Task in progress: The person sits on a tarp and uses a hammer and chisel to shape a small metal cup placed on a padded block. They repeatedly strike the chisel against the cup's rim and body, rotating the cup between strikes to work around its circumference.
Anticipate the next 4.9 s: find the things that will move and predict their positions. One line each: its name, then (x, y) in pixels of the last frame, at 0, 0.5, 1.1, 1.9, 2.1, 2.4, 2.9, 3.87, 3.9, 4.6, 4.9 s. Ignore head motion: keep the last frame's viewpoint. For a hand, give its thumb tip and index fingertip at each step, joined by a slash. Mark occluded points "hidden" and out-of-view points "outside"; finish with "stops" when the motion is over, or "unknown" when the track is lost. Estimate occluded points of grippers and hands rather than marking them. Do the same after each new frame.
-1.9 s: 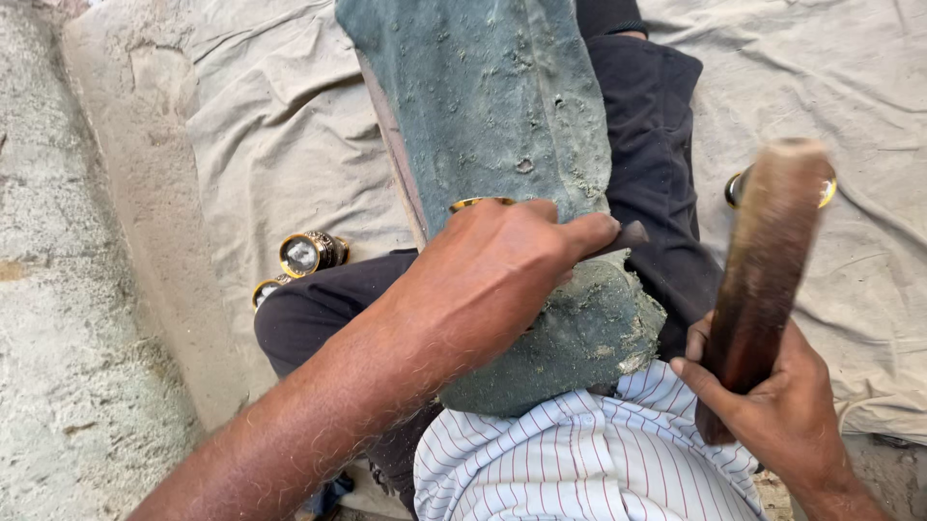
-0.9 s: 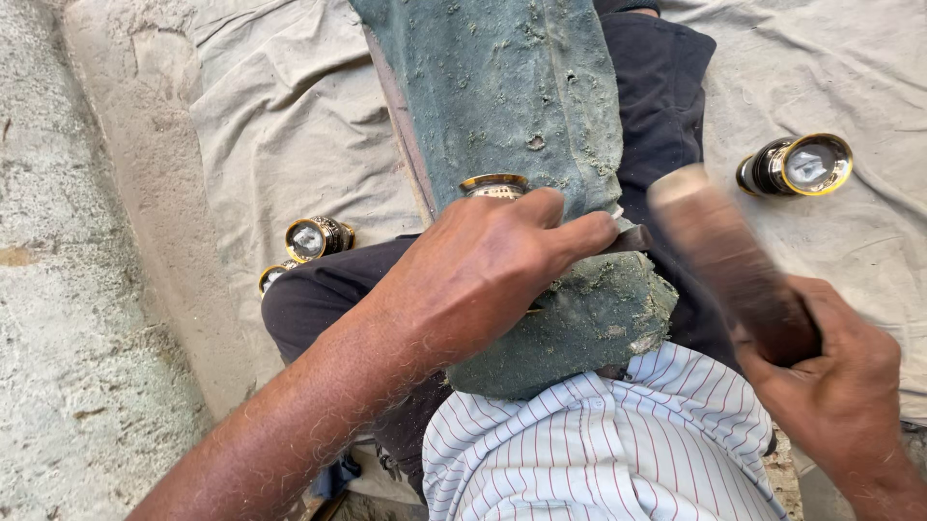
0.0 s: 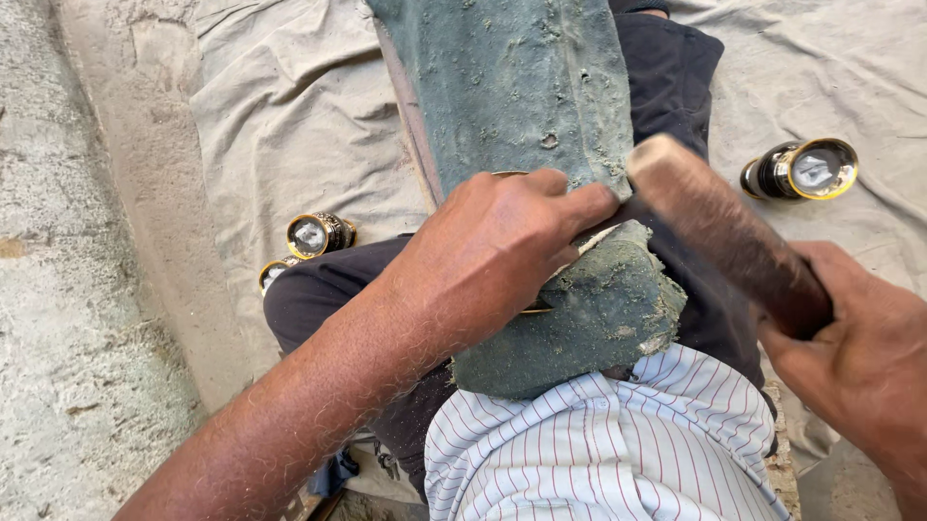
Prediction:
wooden mallet stick: (736, 243) (849, 231) (757, 188) outside (897, 112) (855, 102) (767, 241) (719, 203) (735, 170) (701, 193) (719, 100)
slim steel chisel: (611, 219) (609, 238) (612, 216) (563, 200) (587, 199) (585, 205) (555, 251) (526, 227) (525, 230) (521, 224) (500, 226)
left hand: (571, 249)/(604, 206) (561, 264)/(589, 225) (578, 254)/(608, 200) (557, 246)/(576, 178) (558, 245)/(586, 178) (557, 245)/(574, 191) (545, 266)/(548, 227) (537, 256)/(524, 212) (536, 257)/(524, 215) (538, 247)/(531, 206) (520, 252)/(500, 213)
right hand: (746, 309)/(773, 255) (776, 299)/(798, 255) (750, 282)/(761, 239) (796, 286)/(841, 241) (765, 274)/(804, 224) (826, 167)/(815, 145) (849, 273)/(850, 208) (795, 261)/(760, 133) (789, 261)/(775, 130) (799, 239)/(739, 135) (771, 242)/(720, 123)

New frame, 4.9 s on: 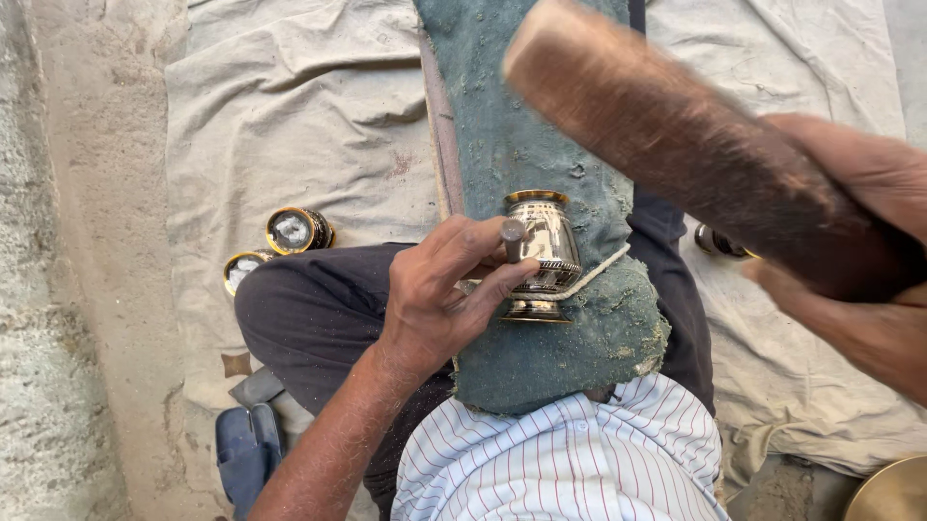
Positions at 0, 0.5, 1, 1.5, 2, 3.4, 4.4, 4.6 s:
wooden mallet stick: (717, 159) (826, 100) (697, 196) (661, 213) (620, 221) (719, 324) (701, 327) (724, 326)
slim steel chisel: (513, 242) (510, 221) (512, 227) (495, 257) (488, 316) (629, 232) (633, 256) (638, 272)
left hand: (528, 269)/(515, 229) (529, 261)/(521, 211) (531, 265)/(517, 222) (522, 274)/(500, 245) (495, 337)/(490, 308) (584, 246)/(609, 219) (571, 260)/(618, 237) (590, 273)/(617, 257)
right hand: (745, 284)/(718, 177) (792, 260)/(774, 169) (769, 253)/(739, 147) (742, 244)/(719, 147) (623, 327)/(630, 255) (654, 385)/(672, 355) (685, 400)/(702, 366) (693, 403)/(719, 370)

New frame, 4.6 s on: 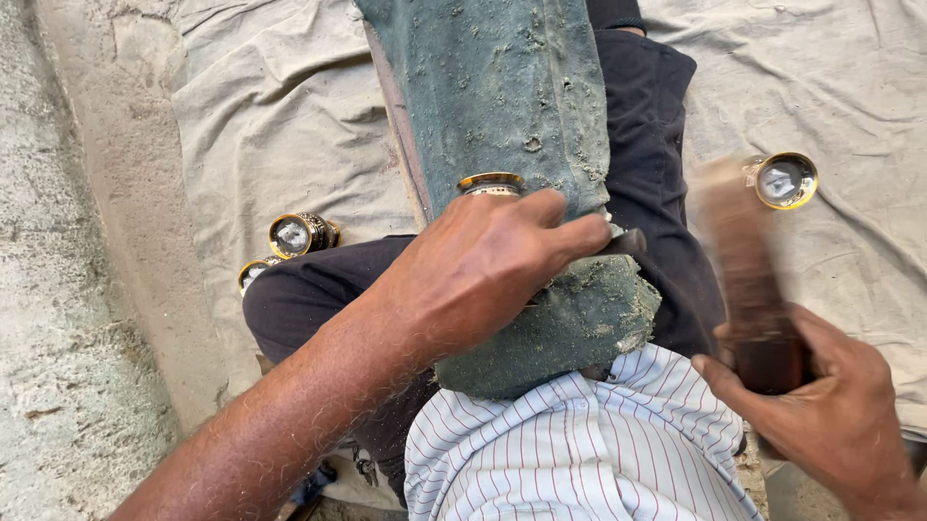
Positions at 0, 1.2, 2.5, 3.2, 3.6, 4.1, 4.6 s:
wooden mallet stick: (749, 289) (772, 252) (884, 187) (891, 121) (891, 133) (749, 187) (745, 202)
slim steel chisel: (620, 245) (597, 232) (575, 244) (584, 201) (552, 229) (559, 206) (530, 231)
left hand: (568, 250)/(597, 231) (556, 256)/(571, 224) (547, 263)/(558, 226) (557, 240)/(569, 185) (543, 258)/(539, 224) (544, 250)/(557, 188) (534, 258)/(525, 224)
right hand: (717, 374)/(746, 337) (752, 355)/(780, 324) (775, 331)/(804, 289) (774, 271)/(814, 235) (837, 305)/(859, 253) (805, 292)/(835, 239) (811, 281)/(834, 226)

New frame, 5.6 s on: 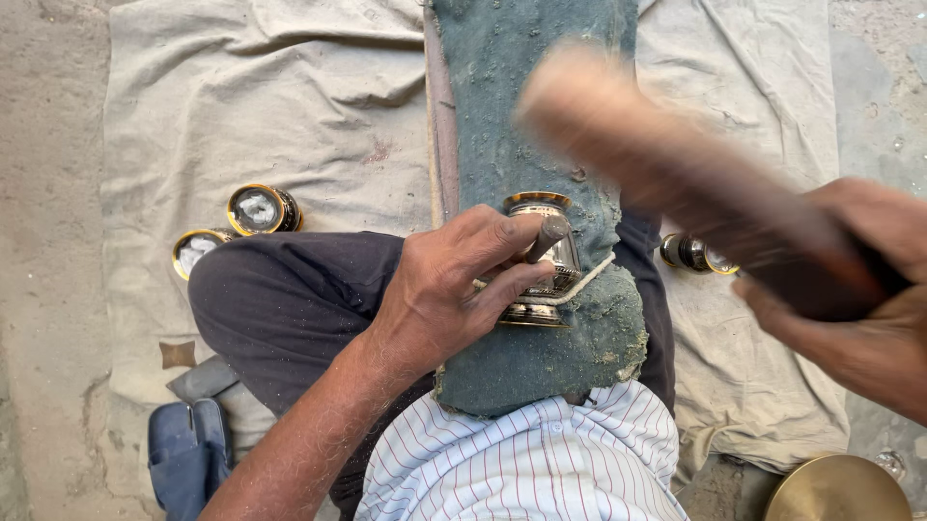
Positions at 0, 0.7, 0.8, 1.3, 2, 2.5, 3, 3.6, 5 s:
wooden mallet stick: (710, 188) (658, 242) (638, 222) (595, 240) (658, 329) (660, 319) (711, 308) (751, 379) (756, 271)
slim steel chisel: (545, 239) (474, 260) (477, 296) (554, 363) (606, 232) (628, 249) (630, 252) (611, 231) (614, 246)
left hand: (543, 275)/(541, 231) (505, 280)/(494, 246) (490, 327)/(488, 293) (521, 370)/(536, 331) (581, 265)/(604, 220) (565, 256)/(613, 231) (556, 266)/(620, 238) (592, 260)/(616, 216) (573, 267)/(594, 239)
right hand: (755, 292)/(778, 256) (722, 323)/(741, 276) (650, 317)/(665, 279) (582, 315)/(568, 249) (626, 399)/(645, 344) (654, 404)/(675, 334) (671, 392)/(696, 353) (672, 389)/(711, 354) (679, 364)/(703, 337)

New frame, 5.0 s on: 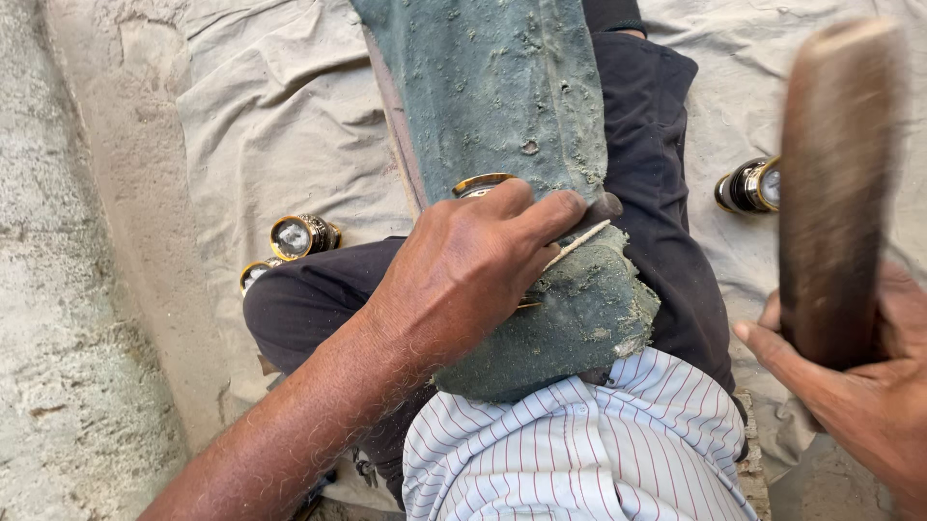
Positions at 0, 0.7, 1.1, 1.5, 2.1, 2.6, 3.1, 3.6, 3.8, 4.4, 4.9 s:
wooden mallet stick: (836, 203) (852, 202) (734, 197) (730, 239) (769, 178) (906, 99) (846, 212) (882, 136) (830, 179) (739, 184) (758, 151)
slim steel chisel: (595, 213) (582, 192) (587, 202) (568, 208) (580, 193) (583, 189) (584, 222) (574, 189) (571, 200) (514, 206) (514, 205)
left hand: (556, 243)/(571, 209) (546, 233)/(572, 180) (549, 238)/(570, 191) (539, 253)/(546, 207) (548, 236)/(567, 176) (561, 233)/(569, 176) (565, 245)/(567, 199) (562, 238)/(575, 165) (560, 240)/(572, 175) (530, 233)/(512, 186) (532, 236)/(516, 190)
right hand: (743, 330)/(773, 294) (741, 333)/(793, 275) (750, 325)/(772, 276) (761, 327)/(783, 293) (774, 296)/(812, 190) (804, 273)/(835, 190) (886, 270)/(914, 221) (860, 255)/(897, 199) (891, 258)/(907, 194) (827, 228)/(794, 128) (810, 224)/(811, 116)

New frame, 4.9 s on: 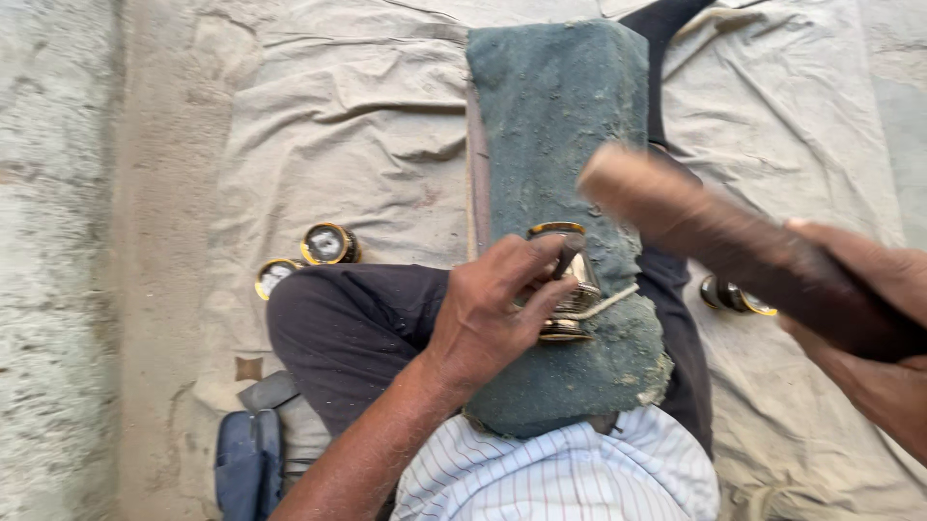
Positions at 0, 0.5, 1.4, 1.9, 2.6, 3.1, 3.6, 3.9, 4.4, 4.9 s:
wooden mallet stick: (753, 258) (832, 257) (742, 279) (691, 312) (668, 309) (745, 327) (798, 310) (738, 332) (713, 323) (761, 313)
slim steel chisel: (565, 255) (560, 323) hidden hidden hidden hidden hidden hidden hidden hidden
round-headed steel punch: hidden hidden hidden hidden (389, 296) (551, 286) (575, 276) (596, 296) (589, 285) (592, 286)
left hand: (574, 285)/(572, 242) (577, 318)/(572, 298) (326, 367)/(306, 340) unknown
right hand: (788, 323)/(797, 238) (822, 358)/(877, 271) (711, 345)/(714, 319) (662, 338)/(663, 311) (639, 339)/(648, 314) (727, 374)/(736, 323) (729, 419)/(754, 376) (794, 385)/(808, 323) (786, 380)/(803, 315) (772, 368)/(798, 312)

